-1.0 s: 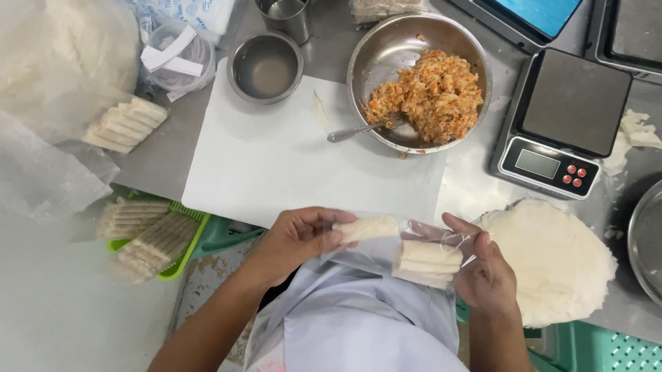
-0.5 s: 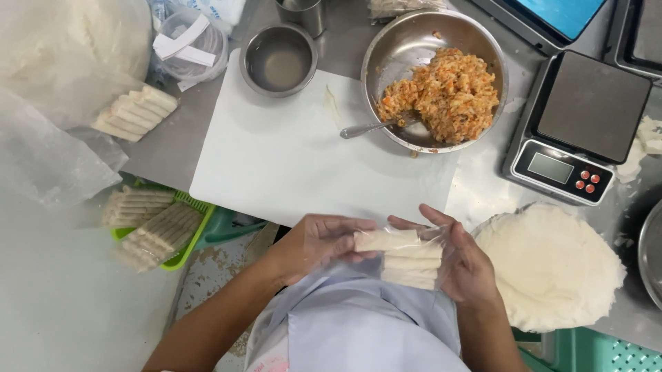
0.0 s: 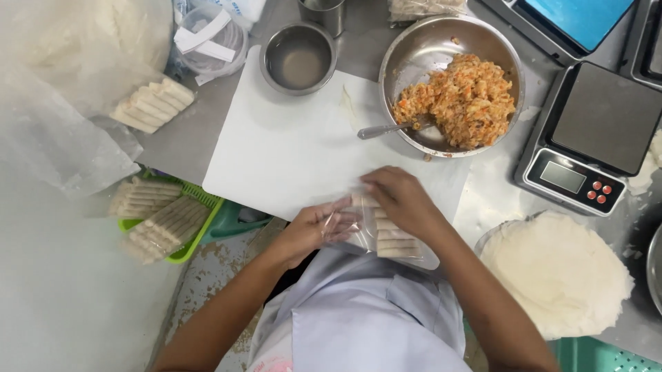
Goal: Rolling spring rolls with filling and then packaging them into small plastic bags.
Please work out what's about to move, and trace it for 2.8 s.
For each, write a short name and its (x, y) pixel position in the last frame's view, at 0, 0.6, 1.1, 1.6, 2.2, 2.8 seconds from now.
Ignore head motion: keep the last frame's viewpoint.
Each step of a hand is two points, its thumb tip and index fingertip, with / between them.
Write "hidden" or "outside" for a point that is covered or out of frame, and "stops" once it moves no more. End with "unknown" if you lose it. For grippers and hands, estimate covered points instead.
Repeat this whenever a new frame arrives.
clear plastic bag of spring rolls: (381, 229) (377, 230) (372, 221) (358, 193) (399, 204) (395, 209)
left hand: (341, 212)/(353, 201) (347, 216)/(363, 215) (311, 188)/(331, 195) (404, 222)/(372, 218) (346, 184)/(359, 193) (353, 214)/(368, 211)
right hand: (369, 187)/(360, 180) (339, 206)/(341, 204) (377, 182)/(367, 171) (470, 226)/(462, 221) (440, 233)/(449, 205) (423, 231)/(430, 193)

